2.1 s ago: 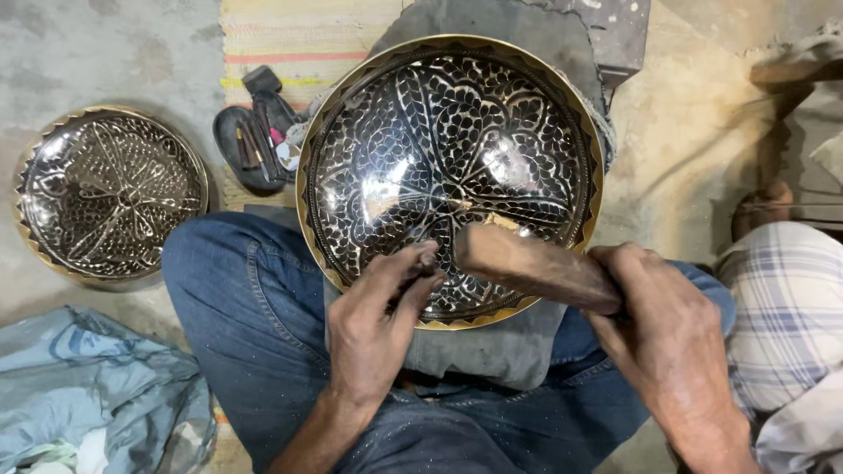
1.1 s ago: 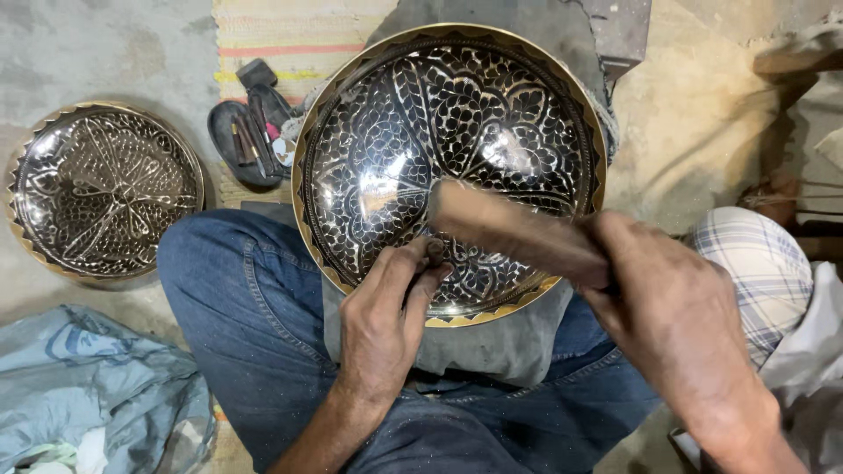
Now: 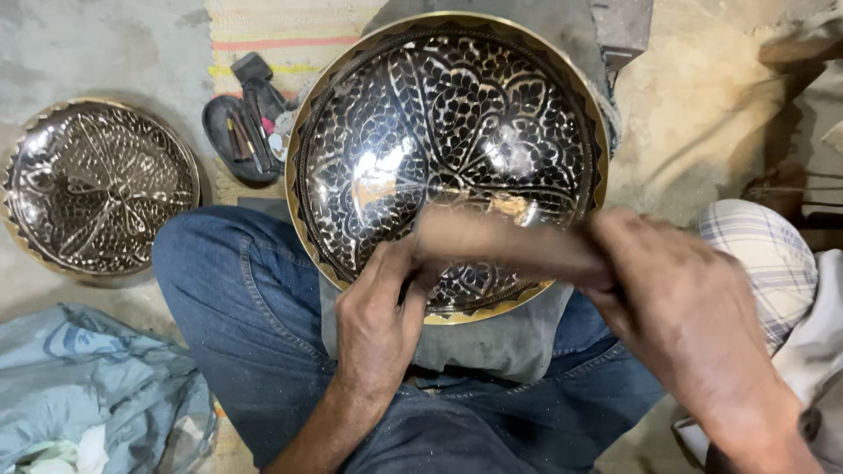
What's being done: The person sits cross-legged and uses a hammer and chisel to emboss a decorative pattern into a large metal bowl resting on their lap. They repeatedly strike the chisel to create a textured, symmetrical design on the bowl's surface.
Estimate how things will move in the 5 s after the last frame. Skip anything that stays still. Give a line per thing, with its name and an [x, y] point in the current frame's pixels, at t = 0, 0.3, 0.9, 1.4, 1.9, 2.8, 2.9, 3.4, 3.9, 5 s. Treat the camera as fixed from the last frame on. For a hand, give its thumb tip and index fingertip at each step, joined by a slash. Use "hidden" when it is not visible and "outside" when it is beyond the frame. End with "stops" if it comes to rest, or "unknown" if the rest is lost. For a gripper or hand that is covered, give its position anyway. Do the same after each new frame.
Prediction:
wooden mallet stick: [524, 248] [528, 249] [529, 236] [535, 224] [527, 239] [529, 226] [517, 267] [523, 256] [531, 231] [524, 266]
right hand: [589, 286]/[598, 238] [595, 286]/[609, 236] [584, 292]/[591, 239] [590, 295]/[608, 245] [586, 294]/[601, 242] [582, 295]/[595, 246] [584, 292]/[587, 244] [582, 300]/[592, 250] [586, 303]/[601, 255] [578, 305]/[594, 262]

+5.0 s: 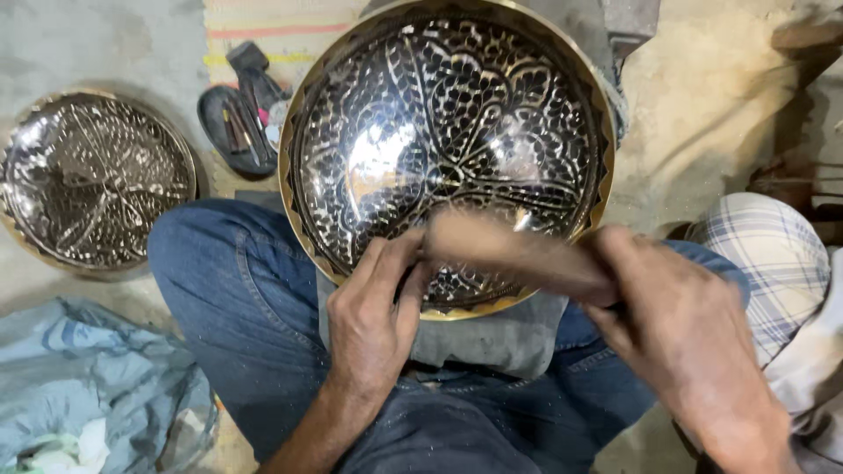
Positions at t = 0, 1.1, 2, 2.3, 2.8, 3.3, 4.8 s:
wooden mallet stick: [529, 257] [531, 276] [608, 228] [571, 258] [584, 257] [580, 246] [563, 271]
left hand: [427, 265]/[418, 227] [429, 272]/[427, 234] [471, 271]/[471, 239] stops
right hand: [588, 299]/[607, 252] [588, 314]/[608, 262] [574, 276]/[611, 252] [594, 317]/[616, 255] [608, 305]/[624, 258] [600, 297]/[624, 262] [607, 305]/[627, 265]

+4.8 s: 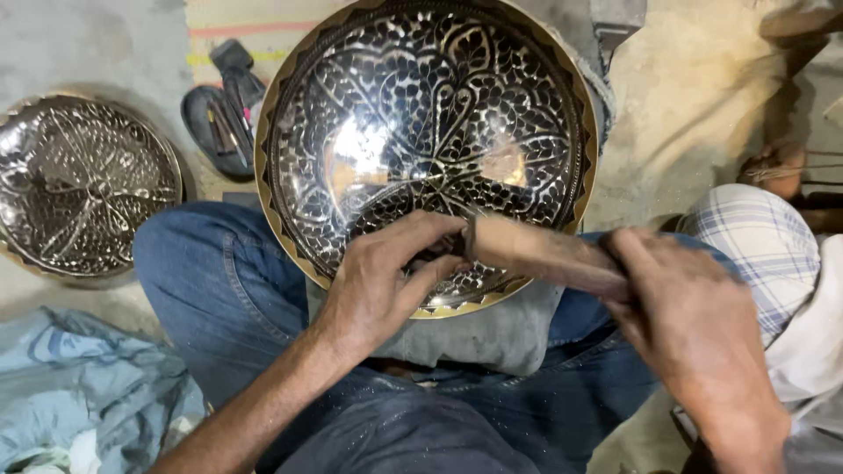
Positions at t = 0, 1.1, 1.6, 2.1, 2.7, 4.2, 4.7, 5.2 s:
wooden mallet stick: [556, 258] [558, 261] [593, 247] [539, 274] [577, 271] [683, 288] [585, 276] [589, 263]
small metal chisel: [457, 242] [464, 243] [466, 247] [456, 257] [468, 254] [474, 253] [477, 251] [460, 249]
left hand: [455, 266]/[460, 229] [452, 266]/[461, 230] [453, 270]/[465, 238] [453, 277]/[464, 241] [452, 280]/[466, 244] [460, 277]/[477, 242] [460, 275]/[478, 234] [451, 278]/[466, 243]
right hand: [604, 294]/[625, 249] [595, 299]/[621, 261] [584, 298]/[616, 268] [580, 309]/[599, 271] [571, 311]/[608, 288] [623, 284]/[645, 272] [587, 301]/[609, 288] [588, 303]/[609, 268]

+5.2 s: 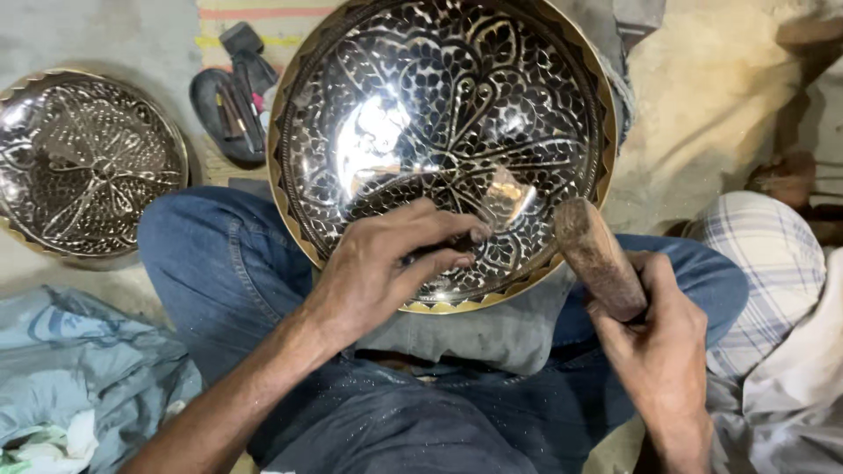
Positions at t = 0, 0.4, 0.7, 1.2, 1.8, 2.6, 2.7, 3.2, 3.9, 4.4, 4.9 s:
wooden mallet stick: [601, 259] [647, 251] [610, 241] [690, 233] [546, 264] [565, 270] [551, 274] [639, 239] [598, 332] [497, 387] [478, 398]
small metal chisel: [472, 238] [472, 235] [472, 236] [471, 238] [465, 242] [473, 238] [473, 239] [371, 201] [438, 229] [430, 234] [439, 238]
left hand: [461, 267]/[477, 232] [458, 261]/[472, 224] [457, 259]/[469, 224] [458, 261]/[468, 229] [454, 259]/[469, 225] [458, 262]/[480, 228] [457, 262]/[478, 226] [406, 225]/[401, 182] [455, 255]/[453, 214] [446, 261]/[446, 221] [453, 268]/[453, 229]
right hand: [598, 300]/[621, 265] [598, 282]/[633, 249] [591, 305]/[620, 268] [600, 284]/[627, 253] [586, 307]/[611, 272] [584, 312]/[609, 275] [581, 314]/[606, 279] [572, 271]/[598, 252] [552, 292]/[571, 274] [524, 409]/[512, 360] [502, 418]/[496, 368]

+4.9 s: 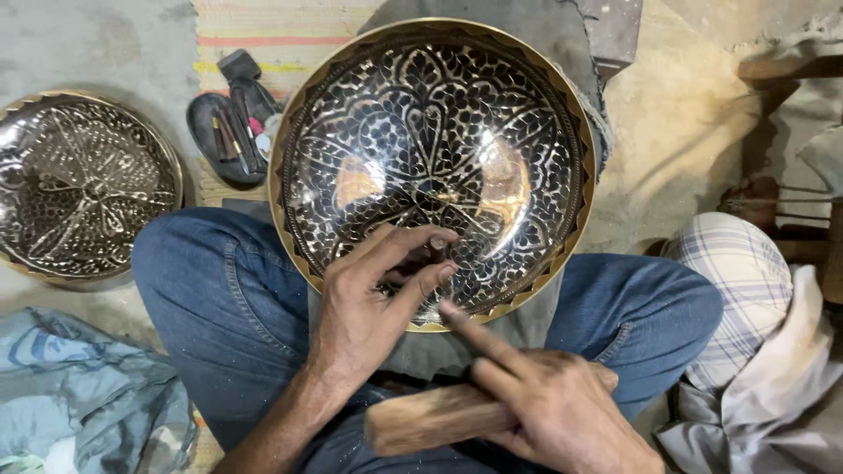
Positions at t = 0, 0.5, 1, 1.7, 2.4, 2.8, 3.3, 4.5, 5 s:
wooden mallet stick: [474, 411] [662, 241] [582, 266] [559, 262] [548, 268] [561, 254] [558, 264] [550, 267] [555, 272]
small metal chisel: [436, 246] [436, 250] [443, 256] [456, 256] stops
right hand: [498, 430]/[492, 379] [569, 276]/[626, 240] [558, 311]/[594, 274] [603, 309]/[608, 253] [594, 311]/[601, 264] [603, 301]/[614, 250] [609, 304]/[622, 261] [597, 299]/[621, 262] [607, 310]/[617, 258]

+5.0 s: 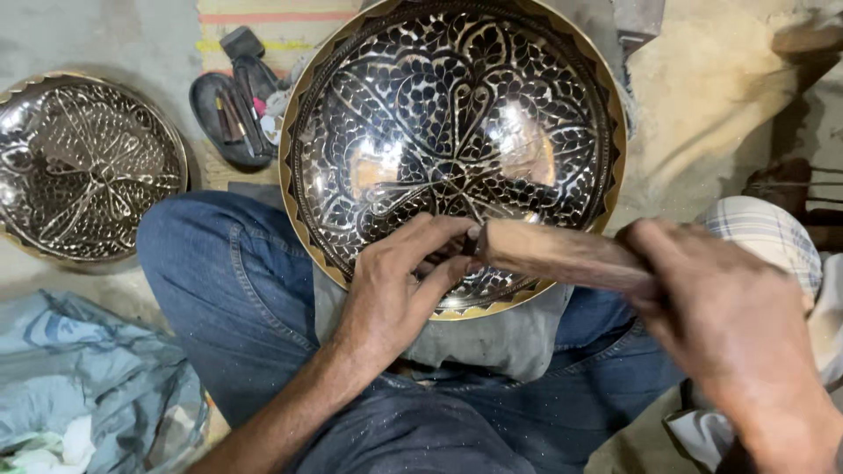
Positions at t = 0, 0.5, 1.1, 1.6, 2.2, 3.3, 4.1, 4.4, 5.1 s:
wooden mallet stick: [574, 258] [581, 248] [567, 251] [572, 257] [567, 252] [583, 249] [570, 255] [595, 230] [587, 240]
right hand: [630, 299]/[644, 243] [624, 291]/[643, 247] [627, 299]/[647, 245] [620, 293]/[641, 254] [621, 295]/[644, 247] [623, 296]/[643, 252] [624, 298]/[646, 259] [621, 299]/[640, 260] [618, 295]/[645, 255]

